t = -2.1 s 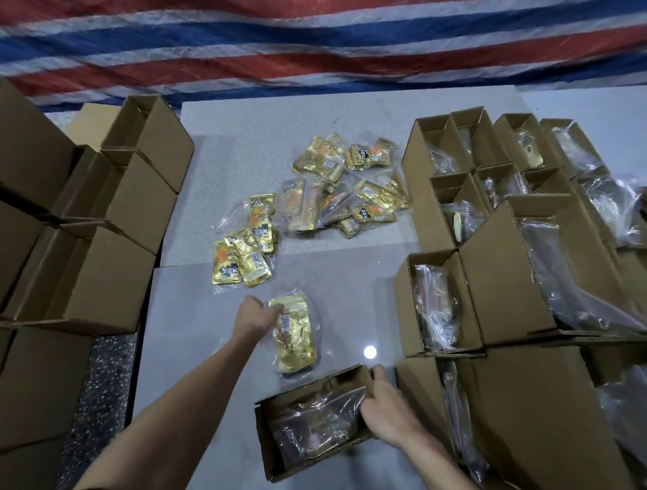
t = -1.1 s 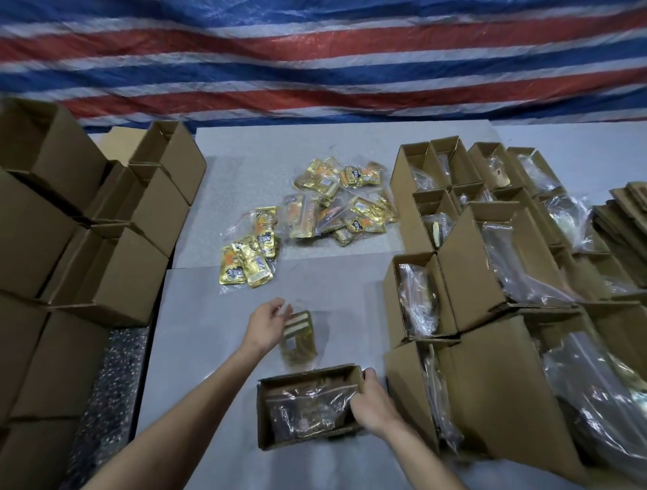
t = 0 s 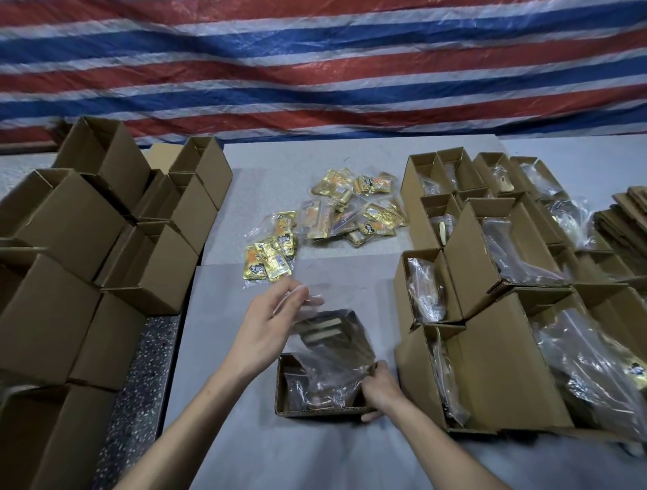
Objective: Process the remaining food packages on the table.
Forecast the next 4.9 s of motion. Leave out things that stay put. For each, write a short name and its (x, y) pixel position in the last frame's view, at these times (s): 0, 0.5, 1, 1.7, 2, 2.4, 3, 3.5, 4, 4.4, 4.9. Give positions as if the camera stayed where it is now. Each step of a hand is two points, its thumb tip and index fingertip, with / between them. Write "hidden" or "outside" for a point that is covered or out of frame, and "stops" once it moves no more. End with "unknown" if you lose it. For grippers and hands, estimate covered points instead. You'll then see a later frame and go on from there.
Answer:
small open cardboard box: (323, 387) (329, 385) (324, 381) (329, 335) (335, 321) (360, 266) (377, 238) (379, 229) (389, 201) (413, 224) (415, 230)
clear bag of gold snack packets: (332, 346) (332, 379) (338, 377) (413, 232) stops
left hand: (304, 287)/(309, 305) (327, 362)/(331, 366) (336, 388)/(336, 376) (321, 347)/(284, 312) (322, 338)/(296, 294) (356, 262)/(340, 250) (363, 237)/(353, 224) (356, 227)/(356, 218) (372, 206)/(362, 192) (398, 227)/(388, 210) (399, 229)/(391, 216)
right hand: (359, 377)/(366, 371) (365, 378)/(364, 371) (359, 378)/(363, 370) (353, 372)/(360, 363) (348, 355)/(359, 351) (352, 375)/(345, 383) (347, 353)/(349, 367) (393, 312)/(415, 297) (387, 323)/(411, 314) (386, 328)/(412, 314) (387, 336)/(410, 319)

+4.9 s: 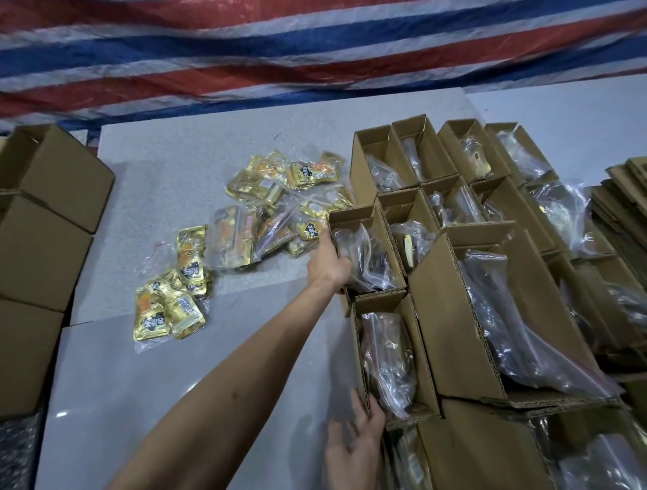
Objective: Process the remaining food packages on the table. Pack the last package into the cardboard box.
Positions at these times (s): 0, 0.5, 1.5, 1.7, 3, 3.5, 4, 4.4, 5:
small open cardboard box: (25, 359) (25, 359) (25, 359) outside (269, 447) (263, 426) (245, 399) (237, 402) (243, 387)
clear bag of gold snack packets: (167, 307) (167, 307) (167, 307) (167, 307) (167, 307) (167, 307) (177, 313) (172, 309) (163, 331)
left hand: (343, 253)/(333, 232) (345, 250)/(331, 236) outside outside outside (154, 437)/(179, 434) (161, 293)/(154, 275) (161, 273)/(155, 231) (135, 284)/(130, 289)
right hand: (334, 427)/(366, 388) (339, 430)/(371, 393) (240, 467)/(227, 455) (253, 477)/(240, 471) (278, 471)/(310, 422) (271, 460)/(260, 444) (244, 410)/(243, 382) (246, 402)/(239, 373) (251, 406)/(244, 374)

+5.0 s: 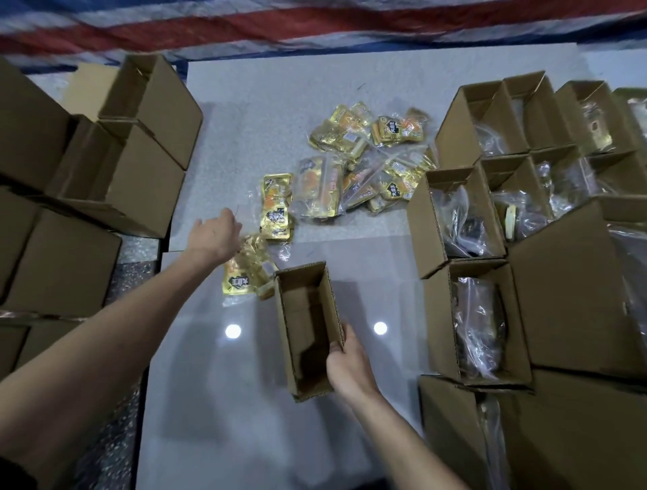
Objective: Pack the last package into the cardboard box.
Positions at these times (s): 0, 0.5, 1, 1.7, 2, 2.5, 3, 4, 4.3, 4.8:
small open cardboard box: (310, 329) (313, 355) (319, 385) (323, 405) (327, 418) (327, 424) (323, 417) (324, 411) (320, 411) (327, 418)
clear bag of gold snack packets: (248, 268) (235, 331) (215, 366) (271, 397) (314, 382) (338, 369) (338, 356) (346, 336) (335, 346) (343, 351)
left hand: (233, 221)/(227, 225) (202, 290)/(196, 314) (201, 379)/(196, 360) outside outside/(325, 465) (342, 431)/(360, 408) (325, 428)/(332, 413) (335, 419)/(344, 409) (329, 402)/(336, 401) (338, 412)/(343, 403)
right hand: (338, 345)/(330, 316) (337, 360)/(339, 342) (340, 392)/(338, 371) (324, 463)/(335, 418) (327, 464)/(335, 419) (312, 470)/(337, 401) (329, 472)/(336, 402) (339, 438)/(332, 420) (329, 468)/(337, 405) (341, 392)/(351, 402)

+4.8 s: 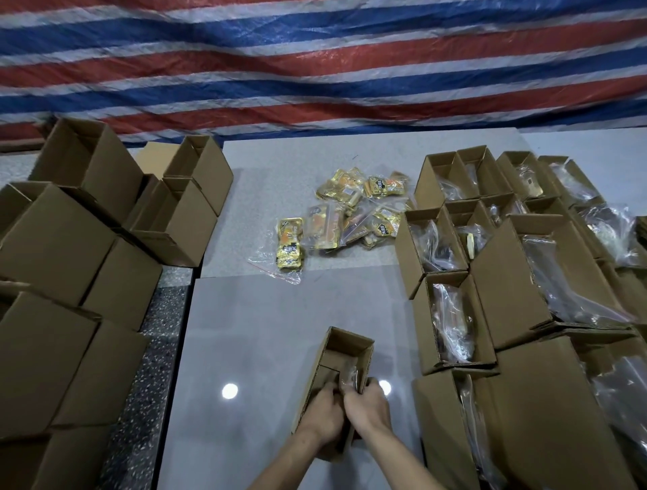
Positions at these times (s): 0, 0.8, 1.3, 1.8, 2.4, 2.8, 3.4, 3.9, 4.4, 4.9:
small open cardboard box: (335, 389) (339, 362) (343, 348) (340, 352) (337, 350) (338, 367) (341, 405) (352, 425) (351, 432) (349, 426)
clear bag of gold snack packets: (347, 382) (354, 374) (340, 411) (340, 411) (340, 411) (340, 411) (340, 411) (340, 411) (340, 411) hidden
clear bag of gold snack packets: (288, 245) (288, 245) (288, 245) (288, 242) (288, 275) (283, 309) (290, 360) (324, 398) (356, 415) (352, 422)
left hand: (343, 395)/(348, 391) (344, 384)/(355, 371) (285, 297)/(289, 297) (289, 274)/(296, 276) (295, 309)/(297, 301) (280, 329)/(288, 336) (278, 365)/(289, 354) (307, 394)/(325, 406) (336, 409)/(366, 417) (353, 425)/(357, 445)
right hand: (346, 376)/(354, 387) (356, 363)/(359, 368) (359, 348)/(369, 346) (357, 339)/(364, 341) (344, 343)/(362, 340) (352, 373)/(362, 363) (351, 404)/(363, 405) (366, 434)/(374, 423) (350, 434)/(364, 425) (363, 436)/(367, 425)

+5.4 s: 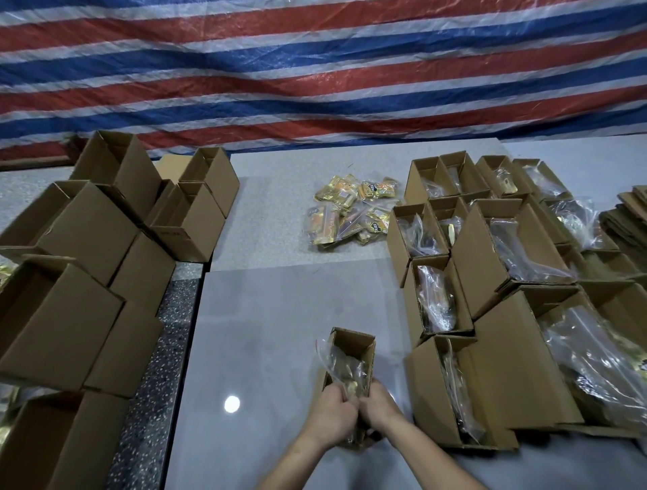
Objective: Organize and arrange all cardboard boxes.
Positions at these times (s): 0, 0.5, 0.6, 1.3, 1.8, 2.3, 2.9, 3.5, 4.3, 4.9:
small open cardboard box: (345, 386) (342, 385) (342, 386) (338, 383) (353, 355) (351, 339) (343, 318) (338, 311) (331, 315) (332, 318)
clear bag of gold snack packets: (345, 372) (345, 367) (346, 368) (337, 364) (361, 339) (381, 145) stops
clear bag of gold and orange packets: (322, 224) (322, 224) (322, 224) (322, 224) (322, 224) (322, 224) (322, 224) (321, 230) (296, 265) (292, 295)
left hand: (353, 391)/(361, 405) (354, 395)/(349, 386) (353, 395)/(341, 378) (340, 397)/(326, 372) (365, 378)/(360, 356) (338, 290)/(336, 297) (319, 238)/(312, 258) (321, 235)/(316, 240) (292, 264)/(292, 260) (292, 297)/(295, 296)
right hand: (348, 389)/(353, 392) (344, 390)/(352, 392) (344, 387)/(351, 391) (334, 372)/(349, 385) (368, 350)/(371, 363) (358, 327)/(369, 335) (349, 297)/(361, 308) (345, 289)/(356, 296) (330, 314)/(344, 309) (347, 328)/(336, 319)

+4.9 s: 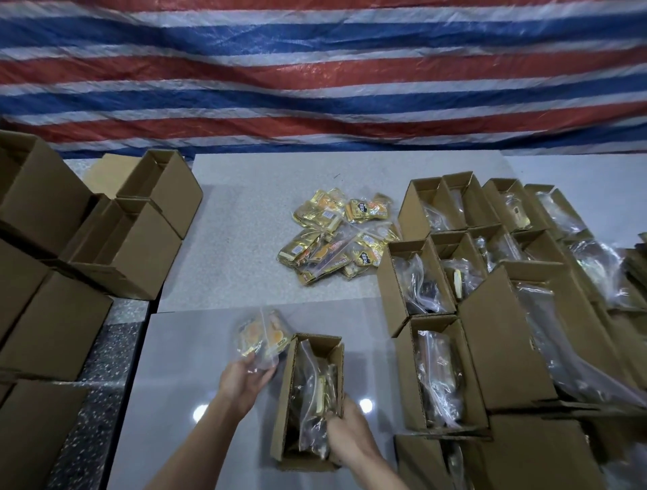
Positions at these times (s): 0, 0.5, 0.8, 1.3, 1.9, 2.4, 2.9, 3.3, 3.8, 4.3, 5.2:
small open cardboard box: (308, 401) (336, 326) (343, 251) (380, 166) (393, 182) (395, 203) (392, 209) (391, 222) (391, 217) (386, 214) (386, 214)
clear bag of gold and orange packets: (263, 338) (260, 354) (273, 343) (244, 336) stops
small open cardboard box: (123, 247) (123, 247) (123, 247) (123, 247) (123, 247) (123, 247) (123, 247) (123, 247) (123, 247) (123, 247) (172, 278)
clear bag of gold snack packets: (368, 208) (368, 208) (368, 208) (362, 211) (357, 213) (336, 230) (293, 276) (299, 290) stops
clear bag of gold snack packets: (365, 252) (365, 252) (365, 252) (365, 252) (368, 265) (348, 288) (322, 335) stops
clear bag of gold snack packets: (317, 215) (317, 215) (317, 215) (317, 215) (317, 215) (317, 215) (317, 215) (284, 220) (281, 238) (276, 246) (276, 246)
clear bag of gold snack packets: (329, 200) (329, 200) (329, 200) (329, 200) (329, 200) (326, 201) (324, 205) (324, 205) (326, 222) (317, 236) (317, 236)
clear bag of gold snack packets: (300, 247) (300, 247) (300, 247) (304, 231) (292, 217) (292, 217) (292, 217) (292, 217) (292, 217) (211, 260) (225, 261)
clear bag of gold and orange packets: (325, 260) (325, 260) (330, 254) (339, 245) (320, 254) (285, 277) (247, 299) (238, 284) stops
clear bag of gold snack packets: (385, 233) (385, 233) (385, 233) (385, 233) (385, 233) (367, 240) (345, 287) (345, 287) (345, 287) (345, 287) hidden
left hand: (259, 358)/(263, 354) (260, 380)/(264, 382) (269, 359)/(266, 365) (345, 258)/(342, 241) (387, 249)/(378, 220) (355, 264)/(348, 251) (323, 308)/(314, 300) (337, 233)/(326, 206) (332, 248)/(325, 230) (259, 256)/(250, 243) (136, 324)/(157, 314)
right hand: (328, 417)/(314, 401) (365, 347)/(369, 313) (371, 265)/(378, 234) (397, 171)/(398, 160) (406, 180)/(411, 173) (403, 200)/(406, 203) (399, 207)/(403, 206) (399, 224)/(406, 219) (403, 205)/(412, 194) (363, 227)/(357, 225) (305, 283)/(302, 277)

